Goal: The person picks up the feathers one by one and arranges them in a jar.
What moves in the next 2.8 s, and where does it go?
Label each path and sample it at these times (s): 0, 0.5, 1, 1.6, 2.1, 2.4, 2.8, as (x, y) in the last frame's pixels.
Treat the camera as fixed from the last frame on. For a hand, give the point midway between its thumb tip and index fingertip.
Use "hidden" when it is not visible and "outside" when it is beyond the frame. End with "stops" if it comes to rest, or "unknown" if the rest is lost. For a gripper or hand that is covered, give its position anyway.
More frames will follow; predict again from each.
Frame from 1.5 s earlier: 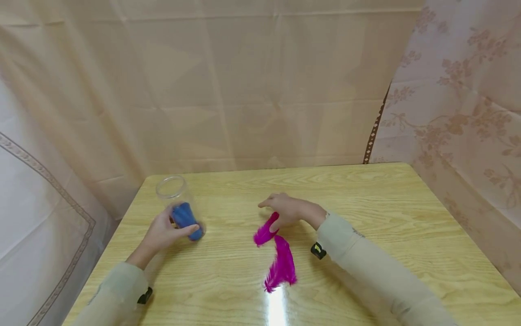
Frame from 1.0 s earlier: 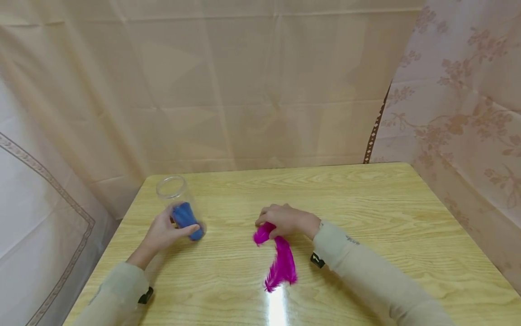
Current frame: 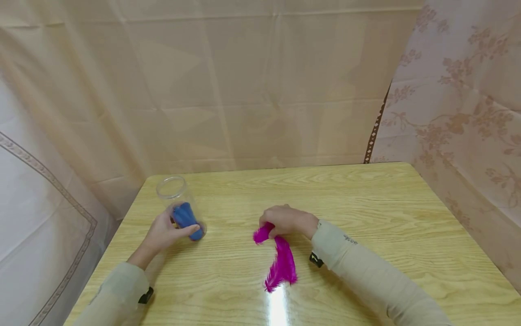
magenta feather: (264, 232) (264, 233) (262, 237) (251, 236) (239, 222) (236, 213) (227, 193)
right hand: (267, 236) (267, 237) (263, 242) (254, 240) (238, 227) (236, 216) (223, 187)

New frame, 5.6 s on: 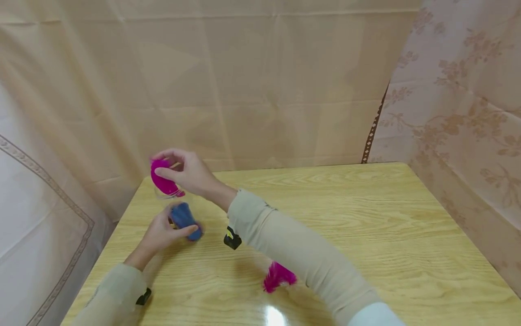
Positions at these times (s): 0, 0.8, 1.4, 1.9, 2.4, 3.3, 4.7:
magenta feather: (164, 179) (168, 185) (170, 193) (171, 189) (171, 189) (189, 218) (189, 218)
broad magenta feather: (286, 273) (286, 273) (286, 273) (286, 273) (286, 273) (286, 273) (285, 262)
right hand: (154, 167) (158, 174) (159, 173) (159, 175) (159, 174) (157, 176) (277, 241)

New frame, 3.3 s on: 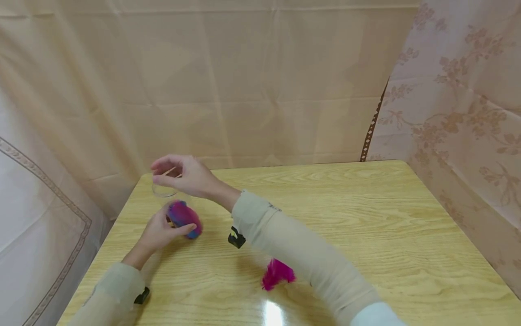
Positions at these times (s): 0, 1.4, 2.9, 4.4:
broad magenta feather: (285, 271) (282, 260) (275, 231) (235, 198)
frayed magenta feather: (272, 275) (272, 275) (269, 248) (264, 247)
right hand: (153, 175) (275, 239) (270, 211) (233, 182)

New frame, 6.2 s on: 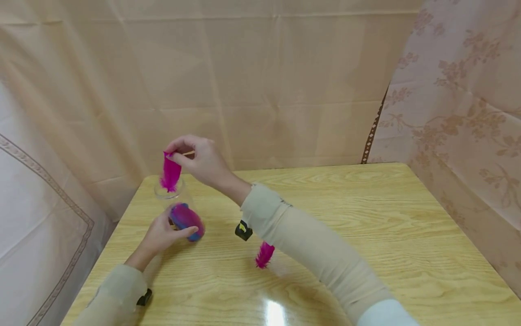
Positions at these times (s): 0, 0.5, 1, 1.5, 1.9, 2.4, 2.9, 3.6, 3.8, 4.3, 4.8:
broad magenta feather: (171, 172) (172, 189) (174, 195) (175, 197) (177, 201) (187, 216) stops
right hand: (169, 154) (164, 171) (164, 177) (166, 179) (168, 183) (169, 184) (171, 185) (222, 207) (244, 224) (264, 248) (264, 256)

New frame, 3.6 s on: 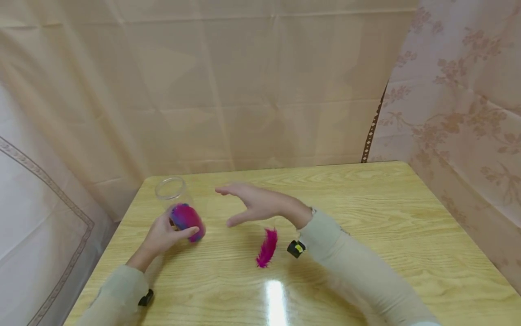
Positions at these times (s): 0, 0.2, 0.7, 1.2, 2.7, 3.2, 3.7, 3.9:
frayed magenta feather: (268, 248) (268, 248) (267, 251) (266, 253) (259, 260) (252, 260) (211, 208) (202, 195)
right hand: (221, 207) (243, 223) (264, 247) (264, 255) (265, 263) (255, 262) (213, 215) (200, 200)

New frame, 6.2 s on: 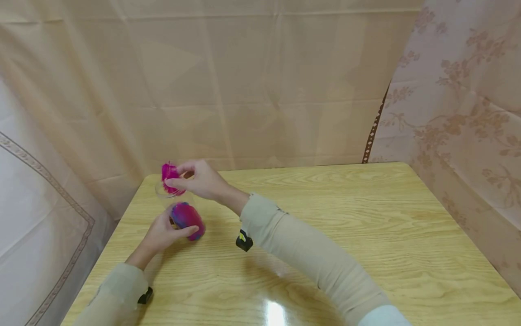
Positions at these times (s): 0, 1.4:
frayed magenta feather: (172, 179) (185, 216)

